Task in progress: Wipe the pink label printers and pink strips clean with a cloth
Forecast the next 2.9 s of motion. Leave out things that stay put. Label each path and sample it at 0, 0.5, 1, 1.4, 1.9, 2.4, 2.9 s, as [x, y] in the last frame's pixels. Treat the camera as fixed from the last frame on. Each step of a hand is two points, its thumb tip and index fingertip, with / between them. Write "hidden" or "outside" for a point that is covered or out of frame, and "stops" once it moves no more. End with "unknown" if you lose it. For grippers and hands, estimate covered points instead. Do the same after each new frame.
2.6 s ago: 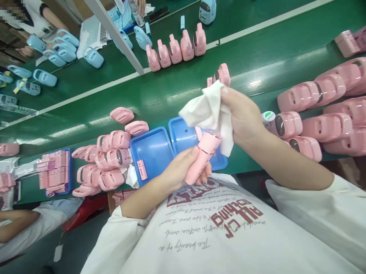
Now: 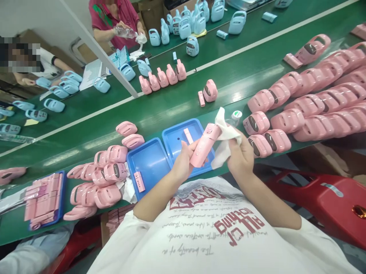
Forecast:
white cloth: [225, 135] [224, 177] [267, 164] [264, 167] [181, 120] [174, 118] [180, 122]
pink strip: [205, 145] [192, 137] [169, 130] [168, 126] [156, 109] [164, 110] [164, 110]
pink label printer: [260, 145] [260, 145] [260, 145] [246, 160] [173, 109] [166, 105] [173, 105]
left hand: [185, 138]/[210, 141] [182, 131]/[202, 138] [179, 131]/[194, 133] [177, 134]/[181, 132] [165, 112]/[163, 114] [134, 122]/[134, 125] [132, 118]/[131, 121]
right hand: [230, 139]/[224, 128] [229, 169]/[219, 169] [256, 151]/[267, 151] [247, 152]/[250, 154] [176, 110]/[178, 109] [171, 109]/[170, 107] [177, 110]/[177, 110]

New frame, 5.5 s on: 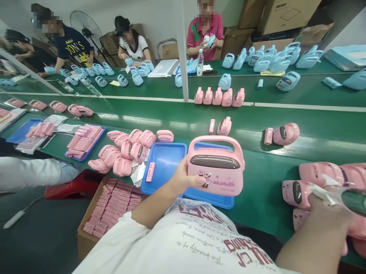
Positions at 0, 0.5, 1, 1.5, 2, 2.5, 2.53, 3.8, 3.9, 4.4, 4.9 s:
white cloth: hidden hidden [288, 175] [240, 162] [218, 167] [219, 169] [224, 170] [223, 155] [229, 160] [281, 142] [233, 160]
pink label printer: [215, 167] [217, 167] [222, 170] [220, 160] [221, 159] [226, 156] [224, 156] [226, 179] [224, 175] [227, 180] [230, 181]
clear spray bottle: hidden hidden [269, 179] [276, 174] stops
left hand: [207, 182]/[208, 153] [200, 167]/[214, 159] [216, 188]/[215, 156] [225, 182]/[214, 155] [222, 183]/[212, 155] [222, 177]/[213, 151] [222, 177]/[213, 151] [220, 180]/[223, 165] [221, 181]/[221, 164] [222, 183]/[225, 171] [227, 188]/[225, 171]

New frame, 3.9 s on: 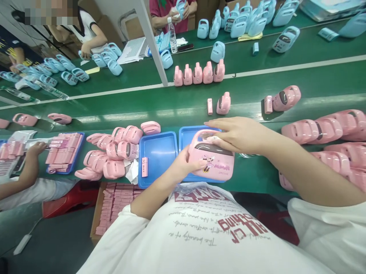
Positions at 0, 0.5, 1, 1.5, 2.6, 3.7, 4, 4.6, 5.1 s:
white cloth: [214, 139] [260, 110] [218, 139] [221, 140] [219, 138] [219, 137] [222, 138] [218, 137] [218, 137]
pink label printer: [211, 156] [214, 160] [217, 160] [217, 161] [217, 158] stops
left hand: [208, 163]/[207, 145] [209, 165]/[212, 152] [214, 168]/[212, 151] [215, 168]/[213, 153] [215, 166]/[209, 149] stops
right hand: [213, 141]/[205, 136] [261, 103]/[249, 109] [214, 136]/[213, 137] stops

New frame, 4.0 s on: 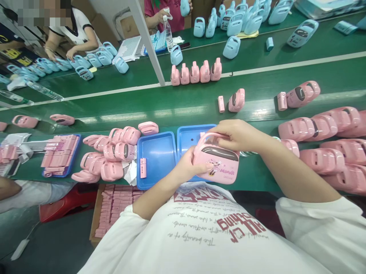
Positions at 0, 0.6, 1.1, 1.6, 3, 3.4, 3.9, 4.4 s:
white cloth: [220, 138] [216, 137] [216, 137] [214, 137] [196, 134] [235, 115] [206, 135] [210, 133]
pink label printer: [216, 159] [214, 157] [215, 157] [215, 157] [209, 154] [203, 151] [209, 156] [204, 152]
left hand: [214, 167]/[208, 150] [213, 166]/[207, 149] [214, 165]/[206, 149] [214, 165]/[206, 150] [211, 162]/[203, 141] [195, 154]/[196, 145] [202, 155]/[201, 145] [199, 154]/[199, 143]
right hand: [213, 139]/[211, 141] [213, 137]/[211, 139] [213, 136]/[211, 138] [215, 136]/[216, 140] [207, 133]/[207, 134] [238, 119]/[238, 127] [219, 137]/[204, 135] [221, 137]/[208, 136]

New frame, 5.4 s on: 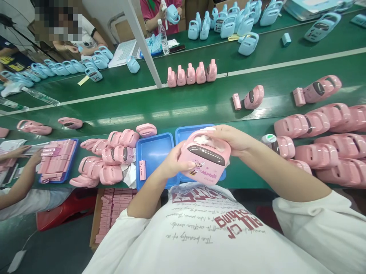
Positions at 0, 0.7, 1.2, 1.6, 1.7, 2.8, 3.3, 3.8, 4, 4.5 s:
white cloth: [205, 138] [221, 132] [195, 151] [217, 125] [212, 120] [209, 137] [208, 141] [207, 144] [203, 144] [185, 143]
pink label printer: [204, 158] [200, 155] [194, 145] [190, 138] [192, 139] [178, 107] [185, 109] stops
pink strip: hidden hidden hidden hidden hidden [203, 121] [199, 116] [195, 112] stops
pink strip: [142, 170] [142, 170] [142, 170] [142, 170] [142, 170] [142, 170] [142, 170] [143, 170] [148, 167] [180, 172]
left hand: [195, 165]/[196, 145] [189, 170]/[186, 140] unknown
right hand: [203, 133]/[197, 141] [220, 117]/[215, 129] [192, 169]/[179, 159] [228, 124]/[207, 120] [213, 127]/[197, 124] [199, 126]/[202, 124] unknown

